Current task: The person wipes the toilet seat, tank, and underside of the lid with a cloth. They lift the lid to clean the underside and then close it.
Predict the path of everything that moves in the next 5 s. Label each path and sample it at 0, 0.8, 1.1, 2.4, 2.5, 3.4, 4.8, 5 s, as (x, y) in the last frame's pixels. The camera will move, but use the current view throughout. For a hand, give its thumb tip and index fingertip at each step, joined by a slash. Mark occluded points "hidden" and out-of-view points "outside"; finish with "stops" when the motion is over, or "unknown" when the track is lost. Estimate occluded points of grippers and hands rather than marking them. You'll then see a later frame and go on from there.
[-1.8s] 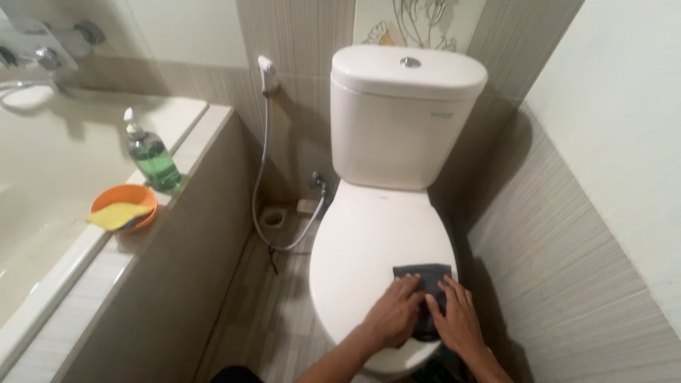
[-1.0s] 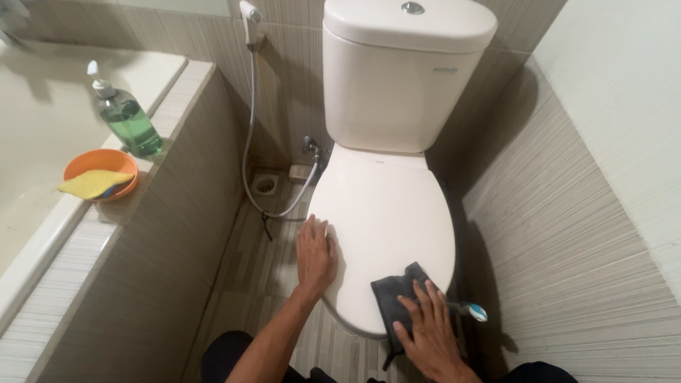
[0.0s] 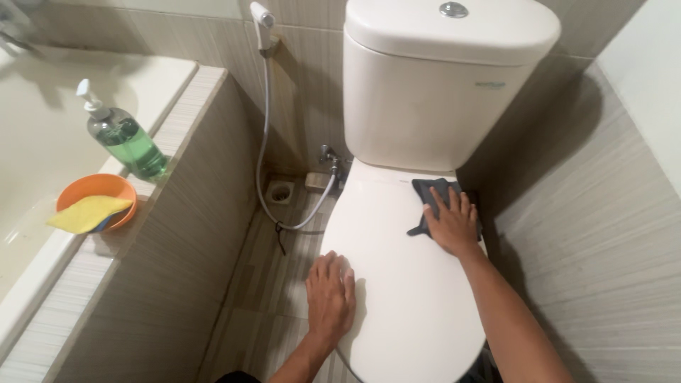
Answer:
dark gray cloth: (445, 206) (471, 274) (471, 327) (445, 198) (440, 197) (413, 189) (479, 277) (482, 295)
right hand: (426, 205)/(435, 185) (454, 282)/(468, 256) (455, 335)/(478, 315) (440, 185)/(446, 190) (433, 183)/(441, 191) (407, 179)/(416, 172) (476, 268)/(490, 269) (475, 299)/(497, 291)

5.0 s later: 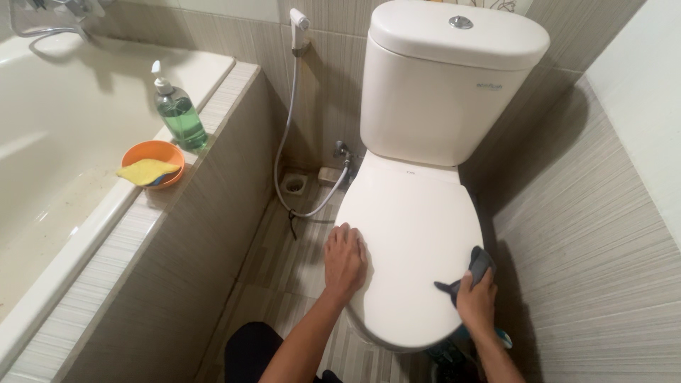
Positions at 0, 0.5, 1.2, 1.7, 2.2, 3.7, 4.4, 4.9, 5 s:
dark gray cloth: (475, 273) (450, 321) (412, 322) (408, 321) (404, 318) (373, 273) (373, 198) (379, 184) (378, 184)
left hand: (360, 242)/(355, 233) (361, 244)/(356, 239) (365, 254)/(360, 246) (428, 339)/(421, 304) (421, 334)/(411, 300) (391, 279)/(359, 246) (387, 195)/(358, 176) (390, 176)/(363, 166) (388, 176)/(360, 170)
right hand: (468, 275)/(489, 272) (436, 318)/(471, 316) (403, 327)/(410, 308) (452, 308)/(450, 292) (450, 303)/(446, 292) (454, 263)/(463, 254) stops

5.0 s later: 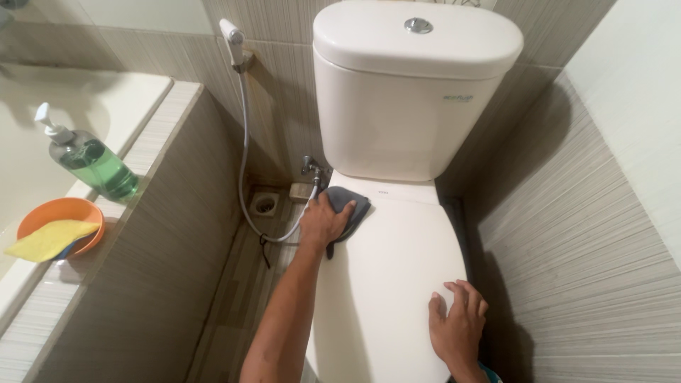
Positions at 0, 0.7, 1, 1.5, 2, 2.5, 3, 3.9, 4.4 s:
dark gray cloth: (343, 213) (312, 266) (315, 309) (344, 372) (316, 299) (333, 224) (338, 169) (331, 72) (338, 33)
left hand: (353, 204)/(322, 196) (317, 253)/(291, 264) (316, 299)/(289, 283) (356, 367)/(307, 356) (317, 288)/(288, 275) (332, 211)/(315, 207) (323, 149)/(321, 155) (308, 39)/(298, 41) (373, 29)/(361, 11)
right hand: (432, 300)/(446, 288) (435, 297)/(449, 283) (439, 303)/(451, 290) (437, 306)/(454, 287) (431, 275)/(444, 261) (427, 261)/(443, 245) (424, 259)/(440, 243) (424, 264)/(438, 246) (423, 264)/(438, 248)

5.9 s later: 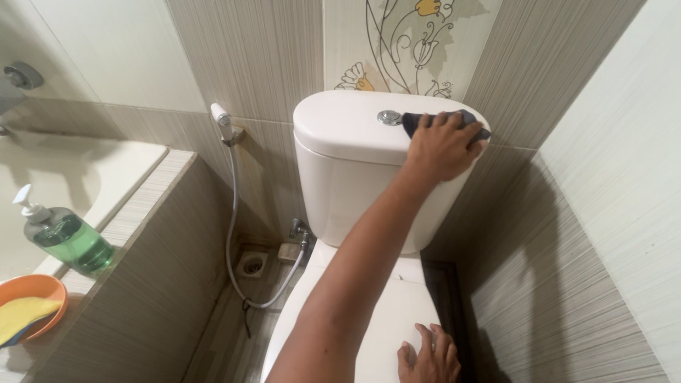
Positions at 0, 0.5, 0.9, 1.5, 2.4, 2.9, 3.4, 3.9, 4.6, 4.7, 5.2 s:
dark gray cloth: (445, 128) (391, 109) (329, 106) (314, 126) (405, 150) (406, 165) (469, 122) (437, 110) (490, 144) (475, 164) (443, 213)
left hand: (486, 143)/(480, 121) (425, 113)/(417, 100) (354, 99)/(350, 86) (318, 109)/(310, 97) (413, 165)/(424, 136) (362, 137)/(376, 117) (363, 144)/(347, 125) (365, 144)/(349, 125) stops
right hand: (406, 348)/(421, 329) (406, 351)/(420, 329) (407, 348)/(421, 330) (407, 344)/(422, 326) (405, 327)/(422, 310) (381, 180)/(406, 148) (463, 122)/(471, 112) (428, 100)/(434, 97) (497, 138)/(493, 140) (492, 157)/(494, 151) (437, 210)/(461, 201)

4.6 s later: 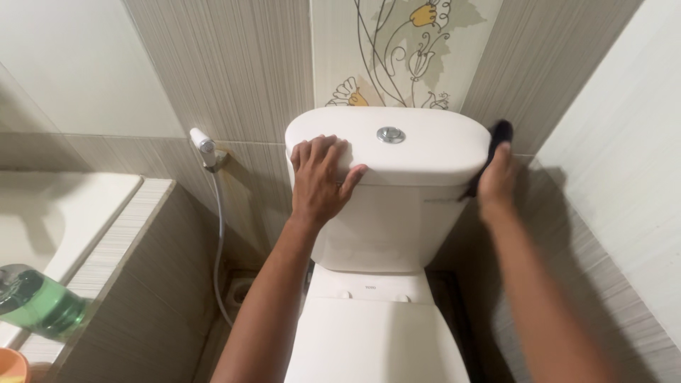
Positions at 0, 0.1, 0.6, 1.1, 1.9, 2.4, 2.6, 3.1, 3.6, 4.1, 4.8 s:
dark gray cloth: (494, 151) (480, 174) (449, 227) (435, 256) (395, 252) (355, 277) (342, 275) (374, 287) (438, 296) (398, 288) (406, 290)
right hand: (501, 146)/(496, 147) (499, 167)/(498, 158) (443, 225)/(466, 212) (450, 246)/(440, 253) (406, 269)/(389, 256) (362, 286)/(357, 277) (348, 287)/(345, 279) (375, 290)/(372, 287) (444, 295)/(441, 286) (380, 302)/(384, 296) (409, 280)/(411, 279)

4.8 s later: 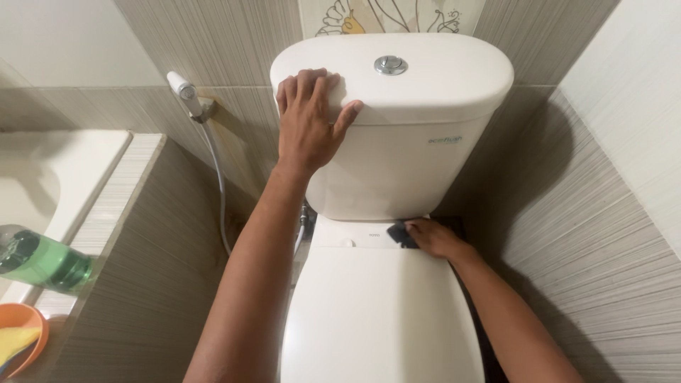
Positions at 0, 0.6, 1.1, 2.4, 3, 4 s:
dark gray cloth: (406, 234) (401, 221) (454, 145) (412, 101) (374, 84) (348, 32)
left hand: (360, 105)/(333, 78) (361, 106)/(333, 79) (360, 105)/(329, 78) (349, 98)/(327, 81) (378, 104)/(368, 76) (355, 38)/(356, 27)
right hand: (410, 224)/(412, 223) (424, 205)/(414, 217) (463, 151)/(487, 129) (456, 63)/(463, 22) (434, 119)/(468, 64) (435, 126)/(468, 70)

